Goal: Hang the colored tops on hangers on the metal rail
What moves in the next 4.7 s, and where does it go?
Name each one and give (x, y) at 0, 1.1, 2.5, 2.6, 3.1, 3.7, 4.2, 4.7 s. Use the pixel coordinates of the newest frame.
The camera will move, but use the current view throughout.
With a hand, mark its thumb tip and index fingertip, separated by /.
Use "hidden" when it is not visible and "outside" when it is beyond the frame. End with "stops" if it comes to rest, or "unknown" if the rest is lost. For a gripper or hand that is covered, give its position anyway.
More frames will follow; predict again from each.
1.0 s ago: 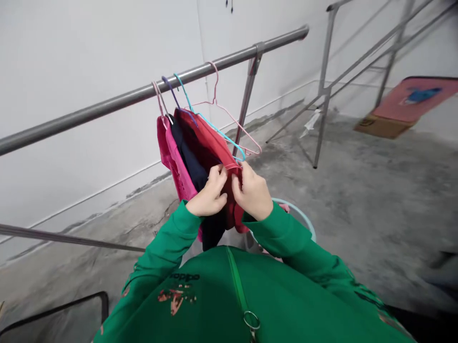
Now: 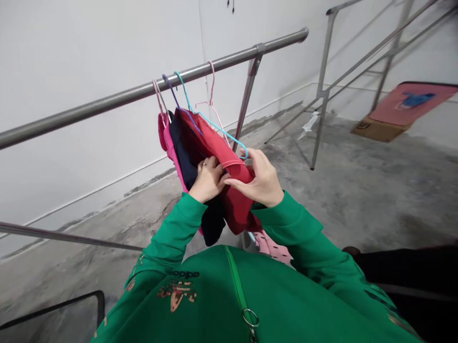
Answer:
red top: (229, 176) (219, 190) (295, 197) (373, 159) (325, 186) (285, 208) stops
dark navy top: (189, 167) (189, 167) (189, 167) (189, 167) (189, 167) (189, 167) (197, 150) (206, 161)
bright pink top: (170, 152) (170, 152) (170, 152) (170, 152) (170, 152) (184, 146) (176, 163) (168, 154)
purple hanger: (186, 115) (170, 144) (190, 114) stops
left hand: (230, 174)/(227, 171) (168, 197)/(183, 176) (274, 208)/(278, 196) (253, 219)/(262, 213) (215, 221)/(218, 219) (218, 173)/(218, 167) (198, 181)/(190, 181) (201, 152)/(187, 145)
right hand: (224, 182)/(237, 153) (238, 191)/(232, 182) (305, 205)/(311, 194) (381, 178)/(388, 165) unknown

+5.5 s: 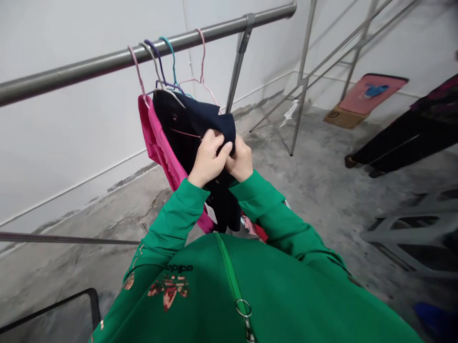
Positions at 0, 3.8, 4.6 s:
dark navy top: (200, 148) (252, 199) (252, 199)
bright pink top: (163, 152) hidden (180, 169)
right hand: (222, 148)/(222, 132) (228, 181)/(223, 162) (209, 181)/(208, 156)

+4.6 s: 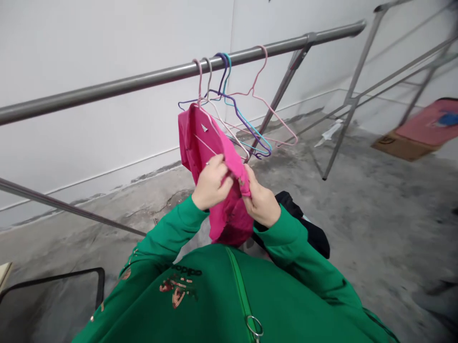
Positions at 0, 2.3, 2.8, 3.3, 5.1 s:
bright pink top: (218, 171) (417, 204) (367, 204) (329, 234) (329, 234)
pink hanger: (203, 124) (203, 124) (203, 124) (203, 124) (228, 118)
white hanger: (228, 131) (228, 131) (228, 131) (228, 131) (245, 118)
purple hanger: (233, 122) (233, 122) (233, 122) (233, 122) (249, 124)
turquoise hanger: (242, 122) (242, 122) (242, 122) (242, 122) (254, 124)
left hand: (241, 179)/(241, 169) (302, 215)/(311, 210) (249, 247)/(247, 244) (218, 269)/(217, 267) unknown
right hand: (242, 189)/(245, 163) (423, 217)/(405, 197) (292, 221)/(302, 213) unknown

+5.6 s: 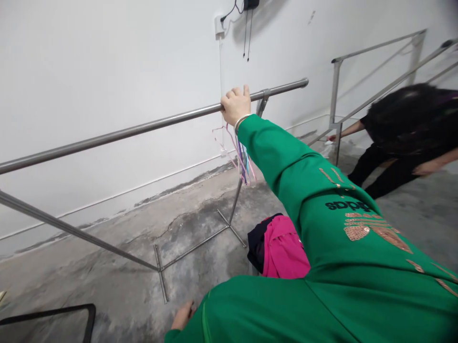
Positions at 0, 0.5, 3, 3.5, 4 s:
bright pink top: (284, 248) (284, 248) (148, 286) (128, 283) (150, 256)
pink hanger: (233, 148) (224, 166) stops
purple hanger: (242, 152) (231, 155) stops
turquoise hanger: (245, 152) (232, 154) stops
light pink hanger: (249, 154) (234, 152) stops
right hand: (222, 105)/(222, 104) (241, 176)/(239, 167) (199, 225)/(196, 233) (176, 207)/(185, 208) (175, 190)/(186, 192)

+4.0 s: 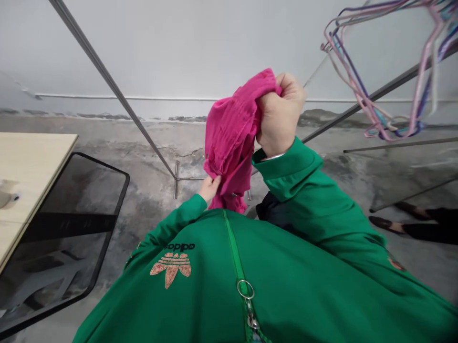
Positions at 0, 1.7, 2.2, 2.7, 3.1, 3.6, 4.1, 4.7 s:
bright pink top: (233, 138) (230, 136) (212, 151) (214, 163) (216, 161) (238, 163) (253, 181) (246, 185)
pink hanger: (383, 71) (383, 71) (383, 71) (383, 71) (383, 71) (383, 71) (383, 71) (421, 18)
left hand: (224, 177)/(222, 179) (143, 107)/(134, 114) (189, 113)/(194, 114) (167, 147)/(170, 142) (164, 149)/(162, 146) (218, 198)/(222, 183) (192, 145)/(196, 139) (198, 144)/(191, 143)
right hand: (253, 90)/(270, 98) (308, 102)/(311, 104) (236, 154)/(236, 112) (231, 140)/(229, 135) (249, 142)/(241, 133) (242, 126)/(238, 121) (288, 108)/(289, 107) (390, 41)/(396, 51)

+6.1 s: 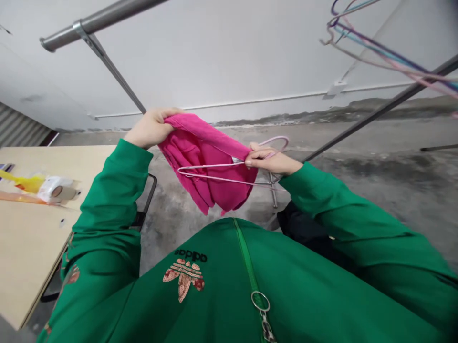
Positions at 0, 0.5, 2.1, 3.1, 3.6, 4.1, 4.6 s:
bright pink top: (211, 164) (231, 172) (214, 176) (211, 164) (238, 167) (245, 166) (243, 163)
pink hanger: (233, 171) (255, 155) (226, 167) (218, 138) (239, 139) (249, 142) (252, 139)
left hand: (181, 125)/(190, 122) (190, 156)/(190, 150) (199, 153)/(205, 147) (191, 131)/(198, 121) (176, 145)/(178, 146) (187, 148)/(189, 140) (209, 130)/(204, 133)
right hand: (244, 164)/(249, 170) (260, 139)/(268, 148) unknown

